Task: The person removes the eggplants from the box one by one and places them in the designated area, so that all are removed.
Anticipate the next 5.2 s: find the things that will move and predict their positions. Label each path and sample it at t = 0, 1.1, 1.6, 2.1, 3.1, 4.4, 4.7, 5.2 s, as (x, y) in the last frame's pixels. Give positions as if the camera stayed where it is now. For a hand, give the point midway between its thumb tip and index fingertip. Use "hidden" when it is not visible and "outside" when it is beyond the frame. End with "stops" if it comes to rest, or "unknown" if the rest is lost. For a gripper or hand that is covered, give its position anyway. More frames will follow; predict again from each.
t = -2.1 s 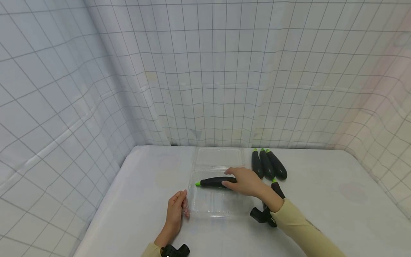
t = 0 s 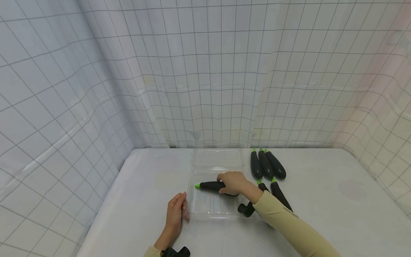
dark eggplant with green stem: (218, 187) (218, 190) (218, 189) (219, 190) (220, 189) (225, 181) (231, 178) (242, 177)
right hand: (212, 187) (211, 190) (211, 190) (211, 191) (211, 187) (219, 182) (224, 179) (235, 176)

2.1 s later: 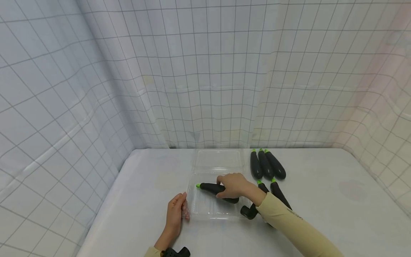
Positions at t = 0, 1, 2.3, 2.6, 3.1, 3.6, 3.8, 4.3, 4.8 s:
dark eggplant with green stem: (219, 191) (220, 189) (225, 182) (231, 178) (242, 177) (254, 176) (258, 177) (270, 178) (280, 185)
right hand: (211, 191) (210, 188) (218, 182) (224, 179) (235, 177) (248, 175) (253, 176) (265, 177) (274, 183)

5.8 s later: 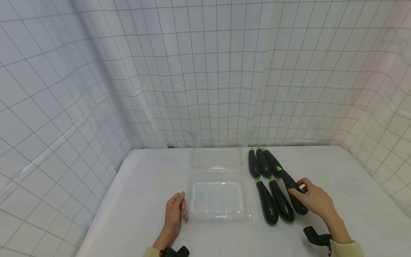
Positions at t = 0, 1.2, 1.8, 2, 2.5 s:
dark eggplant with green stem: (293, 190) (293, 200) stops
right hand: (286, 187) (286, 196) stops

